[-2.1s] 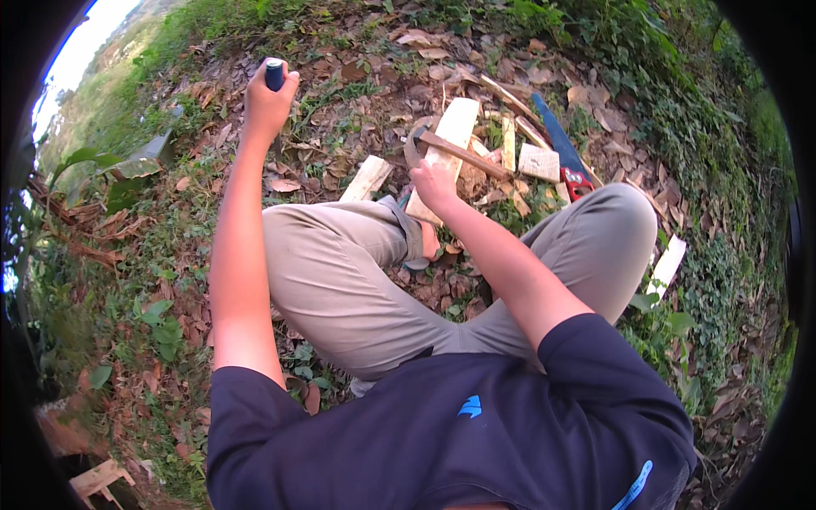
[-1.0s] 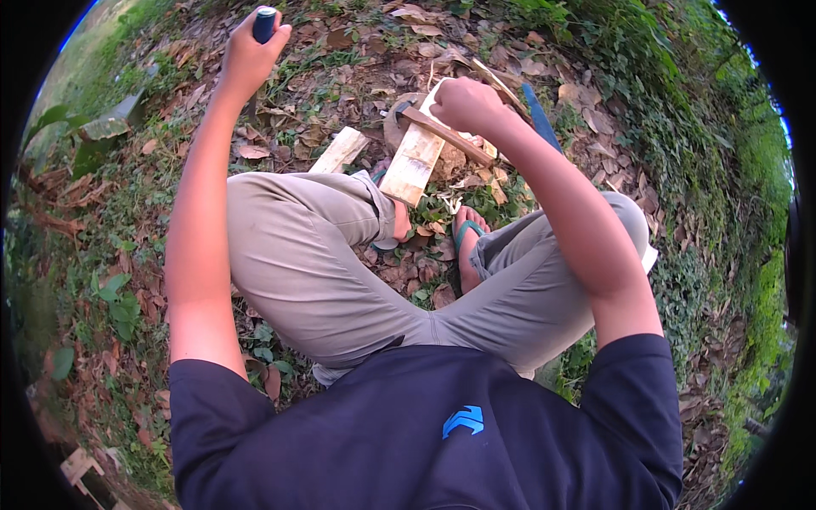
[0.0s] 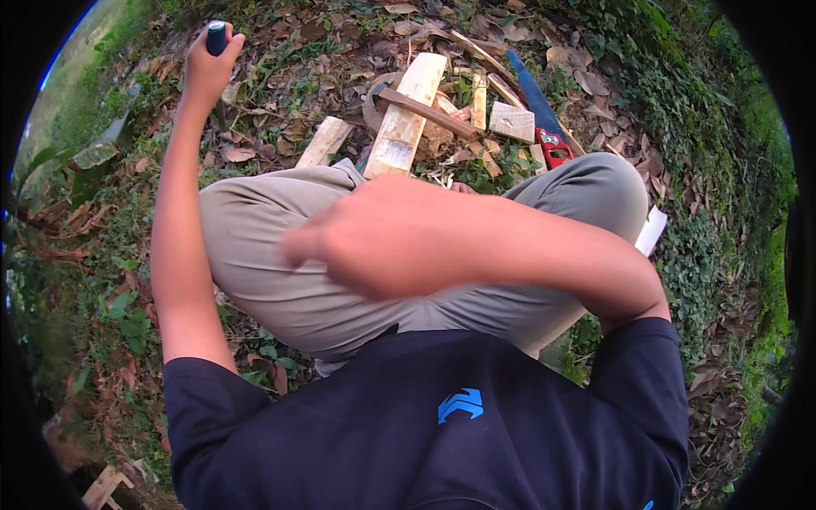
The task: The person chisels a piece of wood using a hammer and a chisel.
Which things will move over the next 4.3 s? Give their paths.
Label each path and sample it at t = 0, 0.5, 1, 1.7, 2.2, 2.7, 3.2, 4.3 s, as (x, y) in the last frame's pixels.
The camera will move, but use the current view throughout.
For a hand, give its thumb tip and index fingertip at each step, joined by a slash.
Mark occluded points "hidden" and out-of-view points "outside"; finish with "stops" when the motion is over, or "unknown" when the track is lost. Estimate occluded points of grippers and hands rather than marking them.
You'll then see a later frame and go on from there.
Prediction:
blue-handled chisel: (216, 42) (132, 64) (209, 122) (330, 103) (351, 88) (371, 91) (373, 93) (362, 92)
wooden-handled hammer: (426, 112) (426, 112) (417, 109) (435, 149) (450, 147) (486, 61) (499, 58) (514, 40)
left hand: (238, 35)/(226, 44) (153, 40)/(140, 52) (229, 106)/(218, 113) (347, 98)/(338, 101) (345, 50)/(351, 53) (364, 63)/(374, 61) (364, 67)/(378, 69) (350, 58)/(366, 55)
right hand: (363, 260)/(341, 252) (432, 109)/(432, 87) (415, 118)/(425, 110) (397, 165)/(420, 176) (430, 148)/(441, 159) (474, 62)/(478, 66) (450, 40)/(457, 45) outside/(498, 15)

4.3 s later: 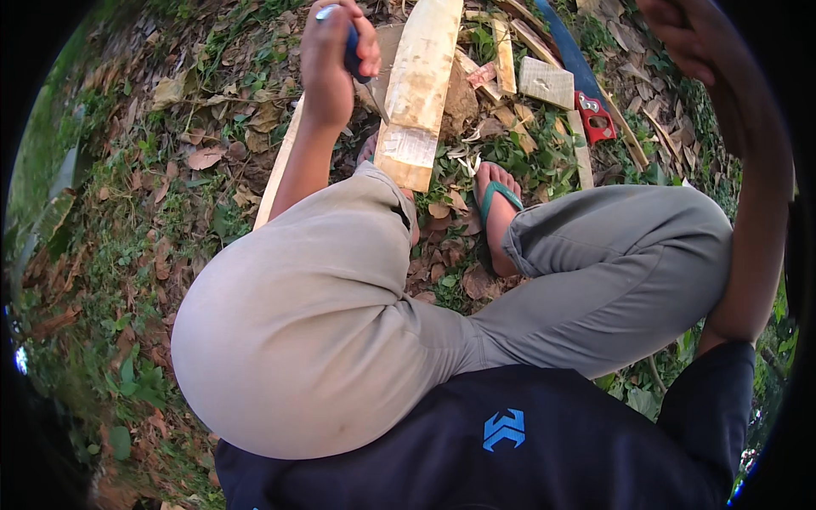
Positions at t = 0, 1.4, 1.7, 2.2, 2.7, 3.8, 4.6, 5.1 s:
blue-handled chisel: (356, 70) (395, 67) (404, 75) (393, 74) (385, 69) (402, 80) (413, 83) (397, 79)
wooden-handled hammer: (714, 83) (677, 56) hidden hidden hidden (651, 80) outside (645, 28)
notched wooden plank: (420, 92) (420, 92) (429, 82) (423, 86) (415, 98) (425, 112) stops
left hand: (328, 18)/(354, 9) (394, 22)/(403, 17) (410, 34)/(414, 30) (392, 28)/(398, 27) outside/(377, 7) (406, 28)/(410, 35) (416, 42)/(420, 44) (419, 33)/(417, 51)

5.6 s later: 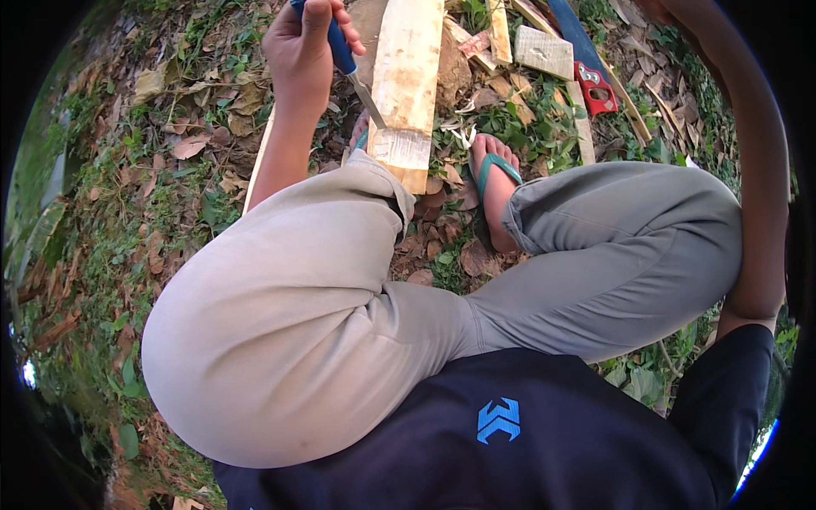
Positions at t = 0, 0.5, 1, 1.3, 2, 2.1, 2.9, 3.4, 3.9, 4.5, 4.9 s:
blue-handled chisel: (344, 61) (348, 72) (347, 72) (352, 69) (369, 59) (374, 57) (377, 62) (380, 62) (383, 56) stops
wooden-handled hammer: outside hidden hidden hidden (624, 16) (631, 34) (621, 7) (627, 13) outside outside outside
left hand: outside/(331, 12) outside/(330, 26) outside/(353, 16) (365, 3)/(362, 16) outside/(378, 9) outside/(384, 6) outside/(387, 1) outside/(390, 6) (412, 0)/(394, 2) outside/(397, 2) (421, 2)/(399, 8)
right hand: (517, 11)/(537, 26) (486, 147)/(491, 142) unknown

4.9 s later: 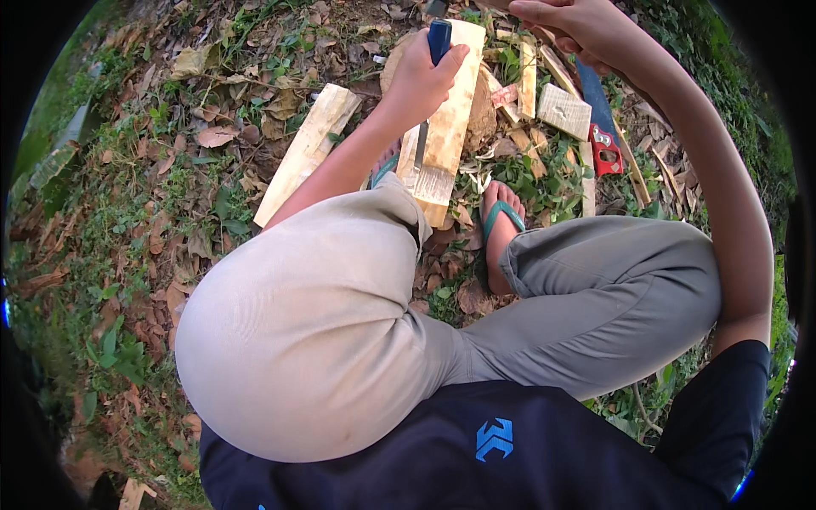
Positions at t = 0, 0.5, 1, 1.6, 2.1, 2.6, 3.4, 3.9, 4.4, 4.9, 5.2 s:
blue-handled chisel: (430, 96) (429, 98) (429, 98) (423, 96) (427, 94) (425, 95) (424, 103) (421, 103) (422, 103) (423, 102) (418, 111)
wooden-handled hammer: (542, 19) (553, 30) outside (566, 36) (634, 96) (627, 86) (626, 97) (626, 103) (621, 107) (630, 102) (421, 17)
left hand: (470, 49)/(449, 50) (468, 53)/(449, 53) (469, 53)/(451, 52) (459, 50)/(440, 51) (456, 55)/(453, 54) (463, 56)/(445, 58) (462, 61)/(448, 62) (457, 58)/(445, 62) (458, 65)/(445, 69) (461, 62)/(448, 64) (454, 75)/(443, 77)
right hand: outside/(536, 9) outside/(529, 23) outside/(525, 4) outside/(530, 10) outside/(540, 9) outside/(539, 22) (517, 6)/(538, 24) (512, 1)/(534, 24) (526, 17)/(544, 34) (489, 196)/(493, 182) (487, 197)/(491, 184)

